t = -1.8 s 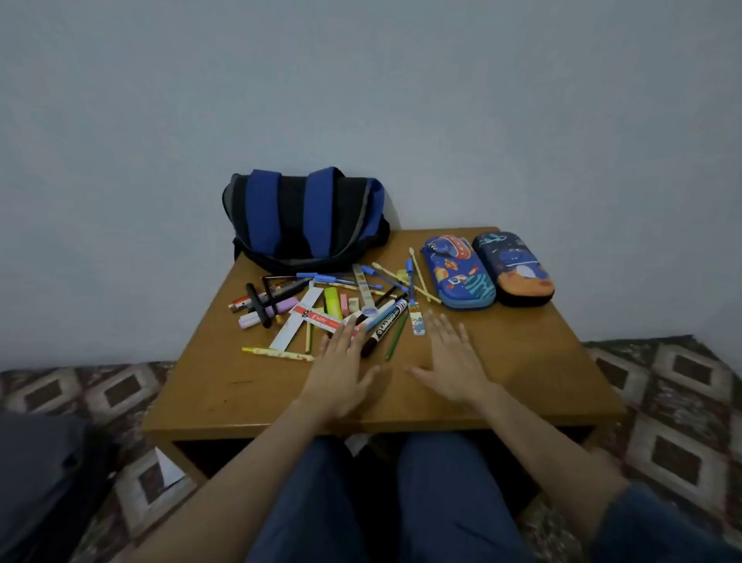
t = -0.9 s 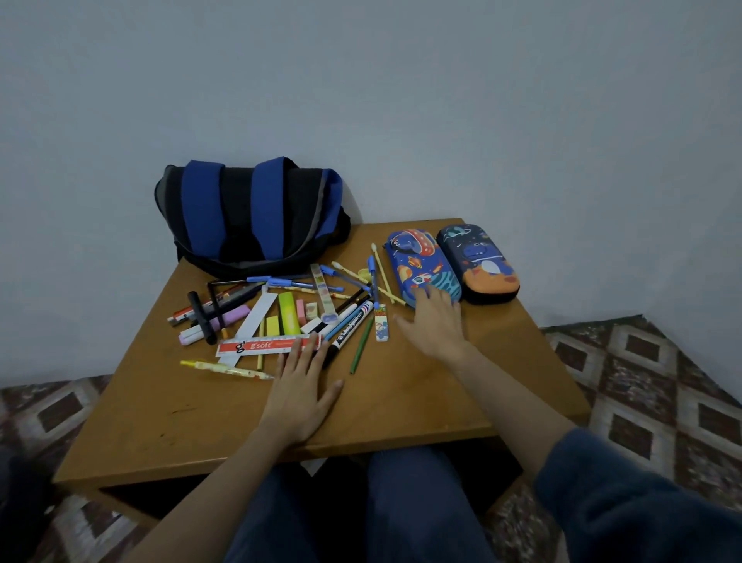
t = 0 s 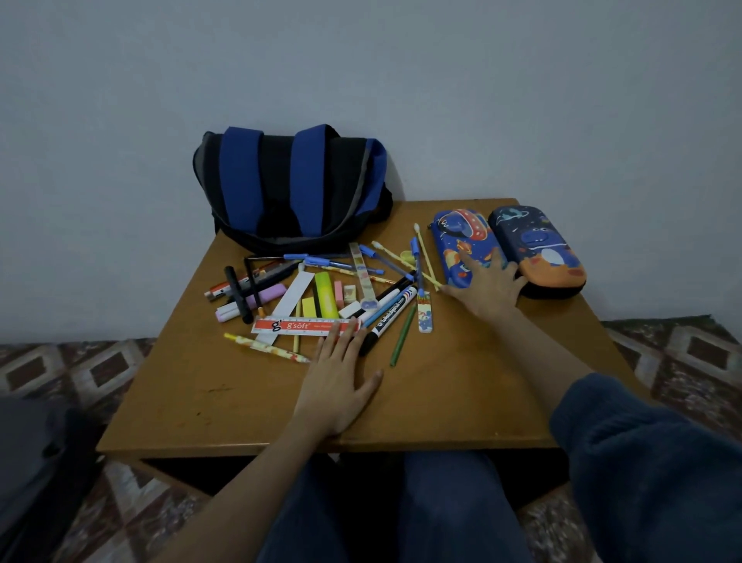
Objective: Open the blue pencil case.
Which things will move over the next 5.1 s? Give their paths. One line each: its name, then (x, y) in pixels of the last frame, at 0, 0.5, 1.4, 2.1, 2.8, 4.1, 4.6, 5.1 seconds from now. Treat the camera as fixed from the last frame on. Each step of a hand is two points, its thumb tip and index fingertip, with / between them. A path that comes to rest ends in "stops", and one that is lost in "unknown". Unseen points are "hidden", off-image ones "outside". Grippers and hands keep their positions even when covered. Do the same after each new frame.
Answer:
blue space-themed pencil case: (466, 246) (469, 272) (470, 293) (426, 291) (412, 285) (428, 319) (430, 377) (429, 294)
left hand: (384, 362)/(364, 314) (383, 361)/(362, 313) (381, 364)/(345, 309) (349, 335)/(334, 305) (352, 289)/(369, 302) (338, 322)/(343, 319) (327, 288)/(330, 303) (380, 324)/(378, 331)
right hand: (440, 285)/(464, 249) (438, 313)/(461, 276) (453, 309)/(497, 318) (470, 290)/(470, 291) (465, 268)/(453, 272) (438, 304)/(427, 306) (474, 348)/(407, 359) (483, 284)/(447, 300)

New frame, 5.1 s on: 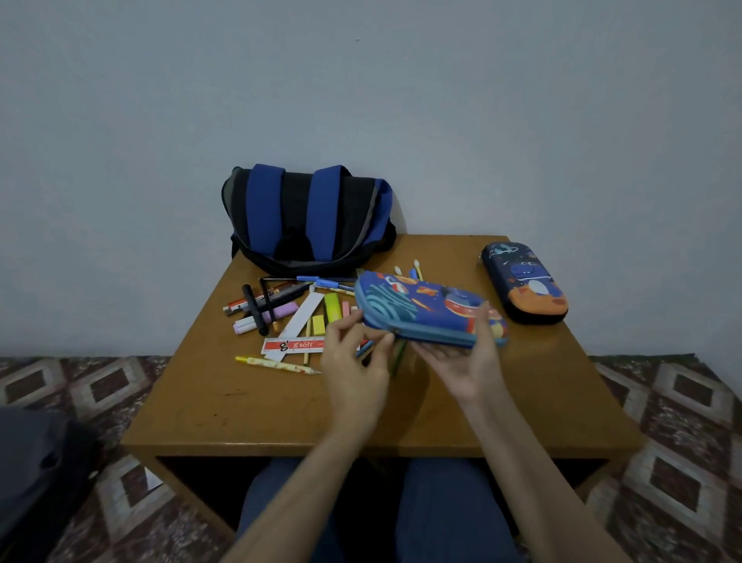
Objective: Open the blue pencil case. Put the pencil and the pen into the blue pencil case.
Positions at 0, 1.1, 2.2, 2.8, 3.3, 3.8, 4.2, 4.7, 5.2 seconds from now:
blue space-themed pencil case: (429, 310) (426, 352) (505, 399) (497, 397) (501, 413) (490, 384) (484, 385) (494, 391) (496, 396)
left hand: (387, 334)/(385, 339) (450, 335)/(415, 305) (440, 392)/(427, 353) (435, 393)/(416, 342) (436, 413)/(414, 360) (430, 382)/(411, 338) (423, 386)/(408, 345) (433, 394)/(417, 349) (437, 405)/(420, 353)
right hand: (476, 304)/(444, 319) (436, 314)/(435, 314) (559, 372)/(565, 362) (515, 359)/(521, 335) (474, 388)/(470, 354) (472, 363)/(469, 333) (453, 390)/(461, 338) (462, 458)/(450, 371) (448, 456)/(452, 374)

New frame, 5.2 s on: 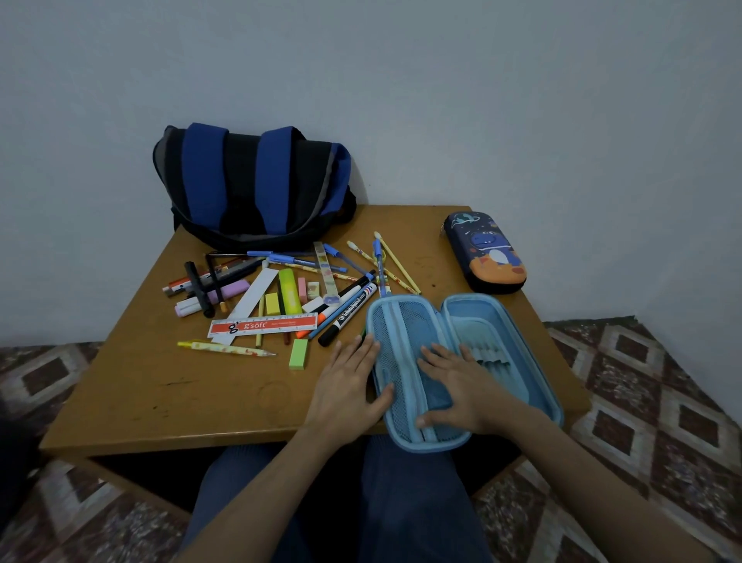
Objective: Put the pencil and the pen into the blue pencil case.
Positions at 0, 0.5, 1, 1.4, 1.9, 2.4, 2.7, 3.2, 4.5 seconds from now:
green pencil: (363, 334) (363, 334) (363, 334) (363, 334) (363, 334) (363, 334) (359, 336) (370, 365) hidden
left hand: (396, 383)/(380, 330) (396, 383)/(378, 332) (395, 381)/(379, 330) (395, 376)/(379, 330) (376, 360)/(380, 328) (350, 351)/(343, 329) (347, 348)/(344, 338) (373, 363)/(374, 364) (405, 341)/(406, 355)
right hand: (407, 434)/(412, 349) (404, 381)/(411, 350) (393, 330)/(421, 324) (389, 309)/(417, 318) (395, 310)/(418, 328) (413, 344)/(419, 347) (411, 352)/(419, 354) (411, 358)/(422, 360) (425, 339)/(427, 349)

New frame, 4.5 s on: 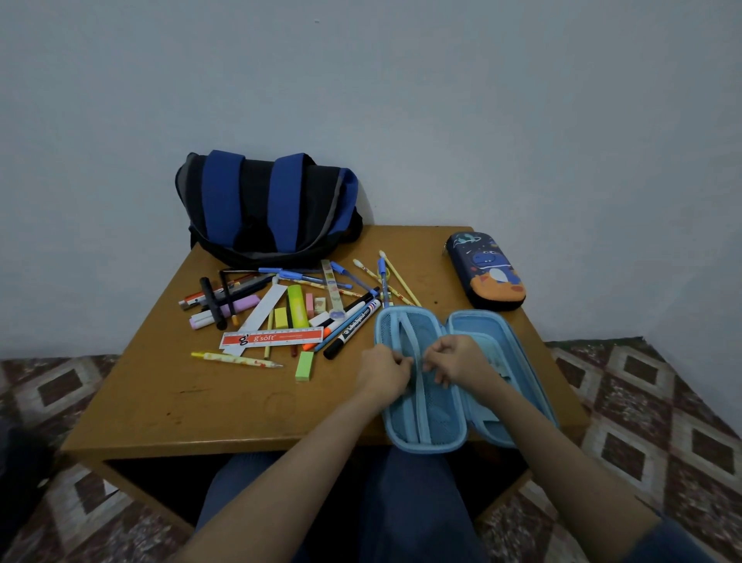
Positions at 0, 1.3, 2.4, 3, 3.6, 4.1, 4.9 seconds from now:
yellow patterned pencil with white cap: (400, 279) (402, 274) (416, 274) (382, 391) (421, 392) (413, 382) (416, 385)
left hand: (407, 355)/(408, 369) (408, 274)/(399, 287) (415, 277)/(413, 288) (384, 398)/(385, 385) (419, 379)/(419, 381) (415, 379)/(407, 376) (416, 379)/(409, 373)
right hand: (426, 353)/(428, 362) (436, 338)/(444, 308) (437, 339)/(445, 311) (437, 342)/(443, 311) (438, 341)/(443, 312) (437, 341)/(443, 312) (420, 360)/(437, 362)

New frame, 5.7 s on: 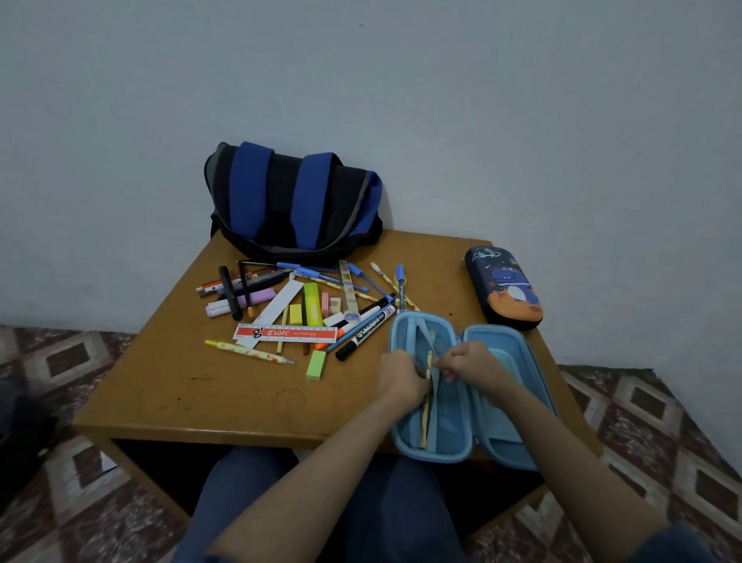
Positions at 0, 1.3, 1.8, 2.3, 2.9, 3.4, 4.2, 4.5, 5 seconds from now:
yellow patterned pencil with white cap: (397, 288) (397, 288) (402, 292) (403, 290) (393, 272) (386, 281) (417, 378) stops
left hand: (424, 376)/(420, 377) (404, 289)/(408, 291) (413, 292)/(410, 296) (406, 292)/(407, 291) (406, 285)/(393, 293) (401, 305)/(399, 313) (423, 416)/(419, 416) (420, 401)/(416, 403) (412, 361)/(400, 365)
right hand: (434, 363)/(442, 373) (445, 358)/(450, 331) (445, 355)/(448, 330) (445, 355)/(449, 330) (446, 356)/(450, 331) (446, 359)/(450, 334) (449, 360)/(453, 336) (450, 353)/(452, 339) (429, 353)/(440, 362)

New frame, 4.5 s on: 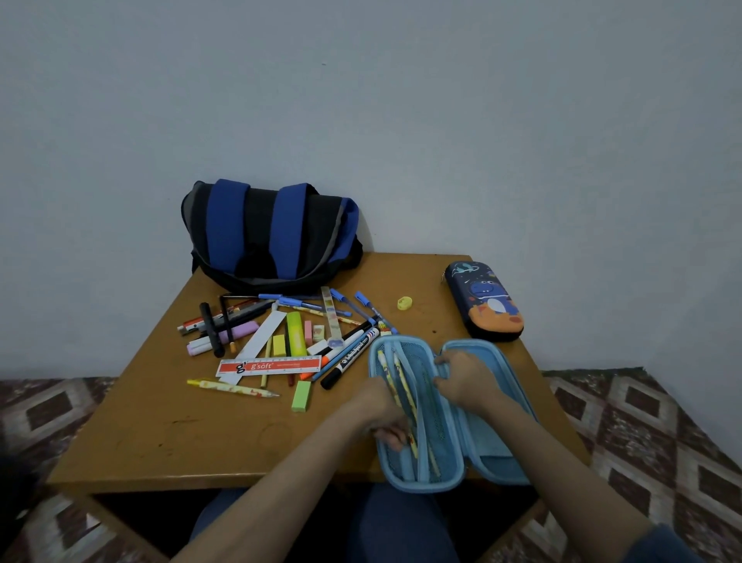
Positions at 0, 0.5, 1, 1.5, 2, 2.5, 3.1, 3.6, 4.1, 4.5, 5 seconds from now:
yellow patterned pencil with white cap: (398, 403) (399, 401) (405, 396) (407, 399) (413, 396) (414, 397) (412, 396) (414, 398) (414, 403) (419, 403) (427, 404)
left hand: (407, 424)/(403, 426) (397, 382)/(386, 388) (398, 385)/(396, 396) (399, 384)/(396, 397) (388, 358)/(385, 359) (391, 345)/(379, 345) (386, 340)/(379, 343) (395, 350)/(392, 343) (404, 361)/(388, 369) (395, 363)/(389, 375) (418, 382)/(413, 387)
right hand: (434, 371)/(436, 357) (413, 374)/(424, 382) (413, 366)/(416, 378) (409, 358)/(416, 375) (410, 357)/(415, 358) (410, 347)/(408, 354) (409, 345)/(408, 352) (411, 357)/(414, 368) (410, 352)/(407, 359) (416, 335)/(418, 355) (439, 370)/(441, 352)

